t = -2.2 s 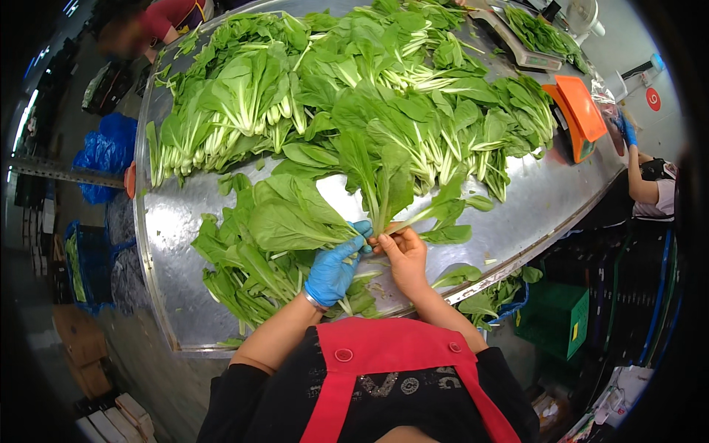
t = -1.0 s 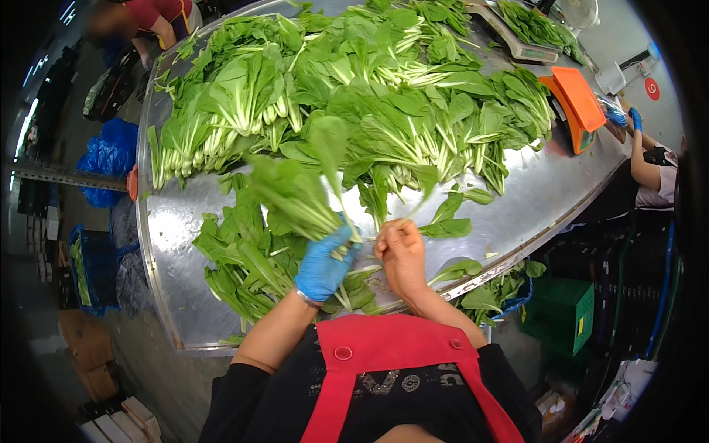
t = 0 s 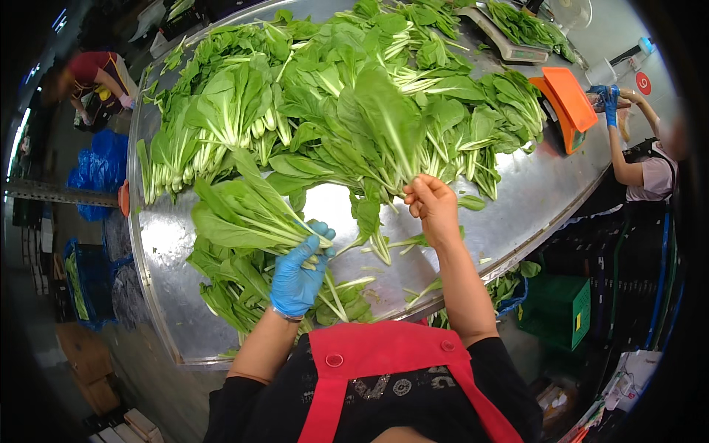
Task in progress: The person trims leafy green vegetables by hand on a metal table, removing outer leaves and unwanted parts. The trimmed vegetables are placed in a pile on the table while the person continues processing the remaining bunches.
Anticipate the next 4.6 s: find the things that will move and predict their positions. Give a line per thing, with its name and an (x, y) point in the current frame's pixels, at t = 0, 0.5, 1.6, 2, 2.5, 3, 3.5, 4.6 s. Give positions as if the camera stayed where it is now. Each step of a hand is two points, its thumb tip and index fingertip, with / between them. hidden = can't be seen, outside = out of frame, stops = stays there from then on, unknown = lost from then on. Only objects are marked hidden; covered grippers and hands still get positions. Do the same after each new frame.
bunch of leafy greens: (250, 215) (292, 210) (283, 220) (258, 216) (276, 204) (293, 206) (302, 215) (303, 205)
left hand: (312, 241)/(314, 225) (350, 243)/(354, 228) (326, 256)/(332, 243) (296, 241)/(303, 228) (316, 245)/(319, 230) (331, 246)/(333, 231) (340, 255)/(349, 245) (327, 246)/(331, 232)
right hand: (415, 180)/(411, 180) (383, 228)/(384, 225) (370, 240)/(370, 240) (418, 222)/(419, 220) (452, 158)/(453, 155) (395, 222)/(398, 220) (353, 262)/(361, 254) (339, 246)/(342, 242)

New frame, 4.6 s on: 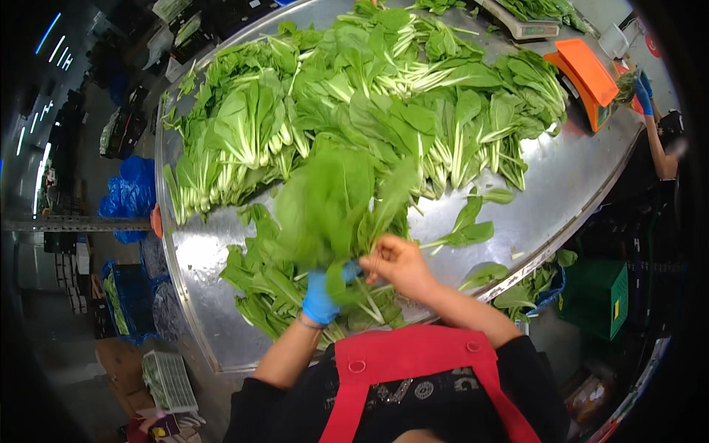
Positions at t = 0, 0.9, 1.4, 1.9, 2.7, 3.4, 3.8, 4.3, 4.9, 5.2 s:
bunch of leafy greens: (327, 216) (336, 218) (346, 217) (420, 231) (601, 156) (560, 174) stops
bunch of leafy greens: hidden hidden hidden hidden hidden (462, 133) (465, 124) (385, 190) (356, 234) (352, 226)
left hand: (353, 254)/(358, 239) (361, 267)/(365, 254) (366, 266)/(363, 252) (393, 275)/(382, 242) (398, 283)/(403, 263) (374, 300)/(371, 292) (388, 283)/(387, 270) (402, 260)/(394, 237) (388, 255)/(391, 251) (380, 265)/(394, 261)
right hand: (365, 253)/(367, 249) (378, 274)/(374, 259) (371, 281)/(379, 260) (369, 289)/(363, 277) (580, 176)/(590, 173) (457, 181)/(474, 176) (461, 183)/(469, 170) (407, 250)/(415, 240) (401, 264)/(402, 255) (413, 230)/(401, 229)

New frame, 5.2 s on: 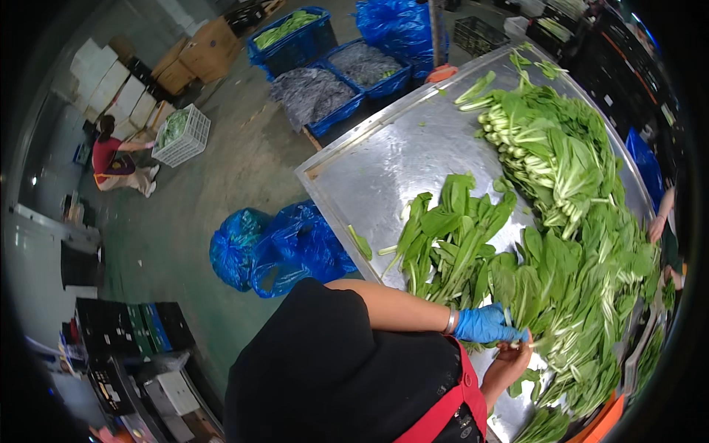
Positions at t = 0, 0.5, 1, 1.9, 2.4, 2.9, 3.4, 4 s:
bunch of leafy greens: (523, 293) (528, 289) (525, 279) stops
left hand: (521, 336)/(514, 341) (519, 337)/(516, 337) (529, 324)/(509, 325) (522, 323)/(505, 323) (519, 322)/(506, 320) (524, 322)/(511, 321) (525, 319)/(513, 320) (524, 319)/(517, 318)
right hand: (529, 343)/(524, 332) (567, 346)/(561, 336) (526, 334)/(539, 322) (488, 328)/(501, 316) (487, 331)/(495, 322) (489, 329)/(497, 319) (490, 329)/(496, 321) (484, 332)/(496, 323)

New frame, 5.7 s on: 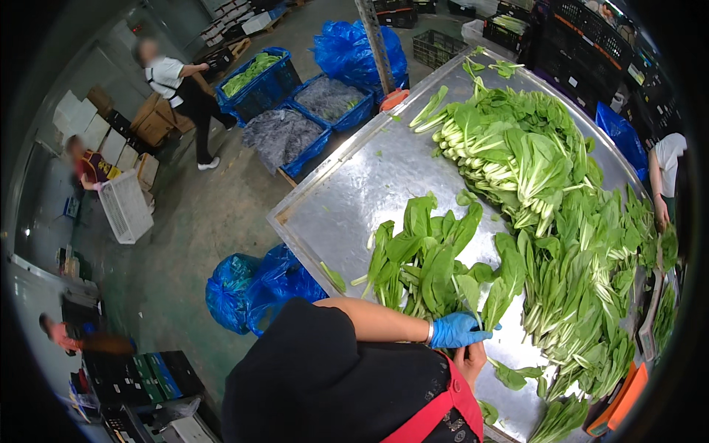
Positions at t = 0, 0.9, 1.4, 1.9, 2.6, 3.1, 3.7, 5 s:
bunch of leafy greens: (494, 292) (475, 280) (475, 279) (485, 265) (484, 280) (483, 281) stops
left hand: (487, 336)/(495, 326) (474, 326)/(477, 323) (475, 326)/(478, 325) (480, 320)/(486, 317) (487, 324)/(491, 318) (484, 324)/(487, 320) (487, 322)/(490, 318) (483, 322)/(487, 313)
right hand: (462, 344)/(464, 337) (447, 339)/(451, 338) (450, 340)/(453, 338) (471, 332)/(477, 313) outside outside outside (537, 328)/(545, 327)

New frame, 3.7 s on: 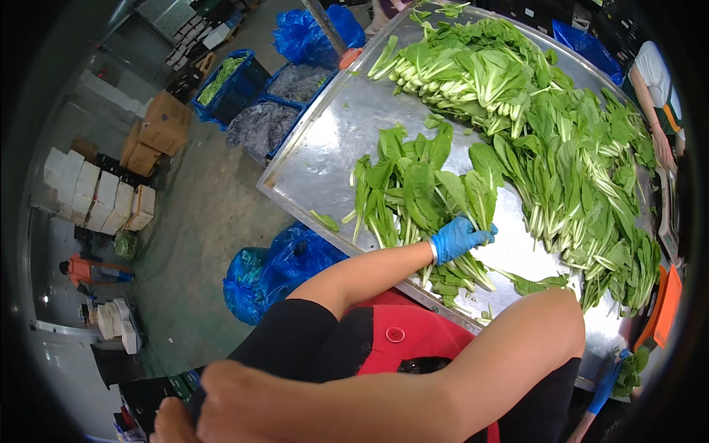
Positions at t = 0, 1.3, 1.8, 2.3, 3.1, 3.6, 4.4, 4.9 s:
bunch of leafy greens: (474, 193) (467, 192) (449, 203) (448, 211) (430, 190) (457, 185) (457, 185) (456, 194)
left hand: (490, 235)/(493, 232) (485, 235)/(488, 226) (478, 237)/(482, 237) (480, 249)/(485, 245) (470, 211)/(474, 204) (497, 215)/(503, 210) (490, 219)/(494, 215) (485, 227)/(489, 222)
right hand: outside (547, 236)/(555, 233) (519, 257)/(525, 253) (522, 254)/(517, 246) (567, 234)/(575, 232) (566, 241)/(562, 237) (541, 186)/(541, 198) (507, 236)/(509, 228)

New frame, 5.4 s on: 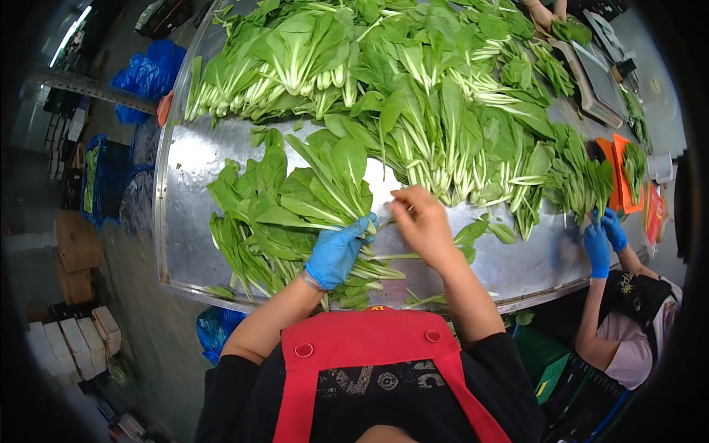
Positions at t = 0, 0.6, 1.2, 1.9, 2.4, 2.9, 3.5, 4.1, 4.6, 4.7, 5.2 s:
bunch of leafy greens: (327, 188) (318, 184) (321, 184) (303, 183) (319, 196) (374, 193) (366, 178) (391, 185) (366, 198) (376, 201) (435, 212)
left hand: (361, 222)/(364, 209) (345, 215)/(363, 209) (350, 221)/(356, 202) (347, 225)/(347, 208) (372, 226)/(383, 222) (399, 242)/(400, 220) (395, 223)/(403, 238) (394, 233)/(399, 222) (377, 247)/(381, 235) (379, 253)/(382, 237) (413, 289)/(423, 261)
right hand: (393, 212)/(396, 199) (368, 245)/(365, 219) (431, 160)/(438, 156) (412, 188)/(410, 184) (397, 225)/(392, 223) (423, 238)/(419, 217) (418, 224)/(413, 212) (405, 234)/(402, 221) (370, 263)/(387, 226) (365, 266)/(386, 227) (433, 260)/(444, 243)

